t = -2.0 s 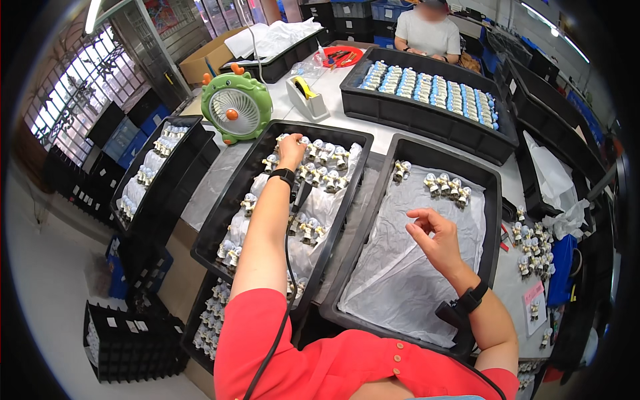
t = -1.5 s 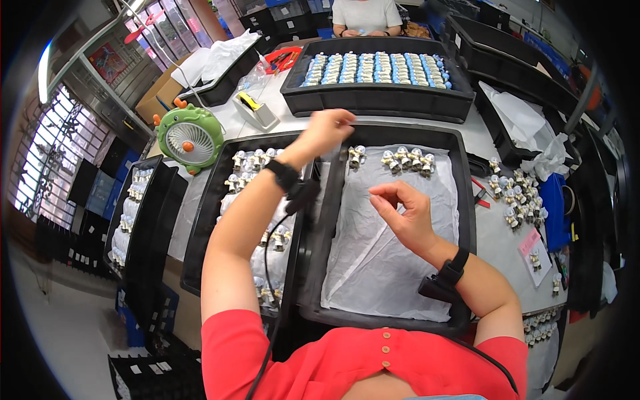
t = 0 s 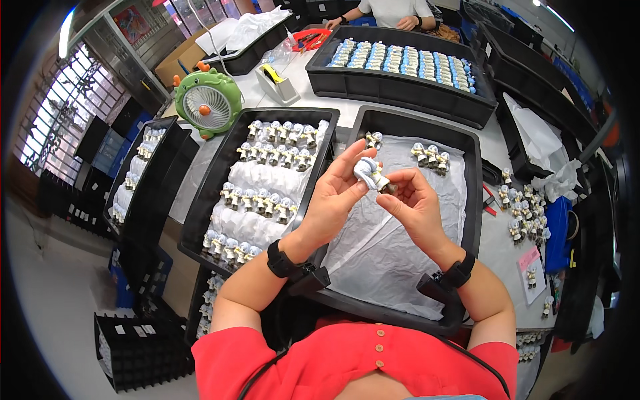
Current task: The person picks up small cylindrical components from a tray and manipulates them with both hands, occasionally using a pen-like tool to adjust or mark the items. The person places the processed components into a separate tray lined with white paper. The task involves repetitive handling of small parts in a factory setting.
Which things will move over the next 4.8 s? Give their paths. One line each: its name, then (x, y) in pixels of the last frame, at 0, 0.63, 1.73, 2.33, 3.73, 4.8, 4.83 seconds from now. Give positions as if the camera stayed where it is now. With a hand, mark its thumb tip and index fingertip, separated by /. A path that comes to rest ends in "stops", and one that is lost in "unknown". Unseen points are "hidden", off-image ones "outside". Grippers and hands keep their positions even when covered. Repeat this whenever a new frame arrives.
small white figurine with pale blue hair: (373, 175) (373, 175) (376, 178) (374, 178) (387, 197) (374, 188) (374, 188)
small red pen-like tool: (490, 210) (490, 210) (490, 210) (490, 210) (489, 209) (404, 186) (400, 187)
left hand: (368, 183)/(362, 141) (366, 177)/(369, 146) (370, 184)/(376, 151) (367, 183)/(373, 151) (379, 201)/(388, 166) (362, 181)/(375, 158) (362, 181)/(374, 156)
right hand: (381, 197)/(388, 179) (375, 205)/(387, 180) (377, 207)/(385, 190) (390, 189)/(390, 182) (487, 210)/(490, 206) (413, 193)/(408, 173) (401, 195)/(399, 178)

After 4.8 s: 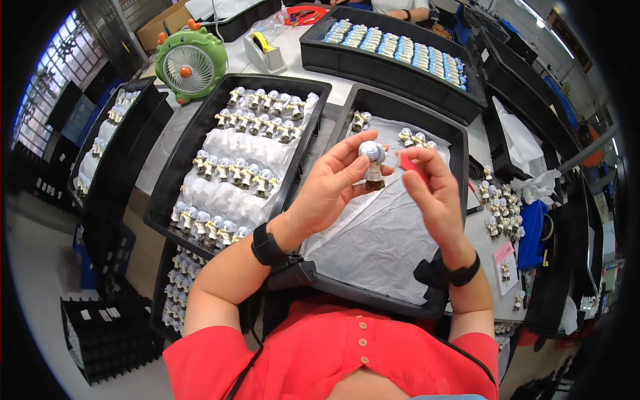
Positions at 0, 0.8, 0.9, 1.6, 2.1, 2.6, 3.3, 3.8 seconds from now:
small red pen-like tool: (410, 165) (393, 188) (389, 189) (387, 190) (395, 179) (390, 184) (396, 178) (400, 174)
left hand: (364, 156)/(374, 133) (370, 166)/(376, 136) (373, 169)/(379, 139) (372, 170)/(378, 140) (373, 171)/(378, 141) (376, 174)/(380, 143) (377, 175)/(382, 142) (372, 169)/(376, 137)
right hand: (405, 174)/(402, 157) (387, 191)/(393, 182) (386, 190)/(390, 183) (387, 189)/(393, 186) (391, 185)/(397, 182) (387, 186)/(394, 184) (386, 187)/(391, 187) (399, 175)/(404, 173)

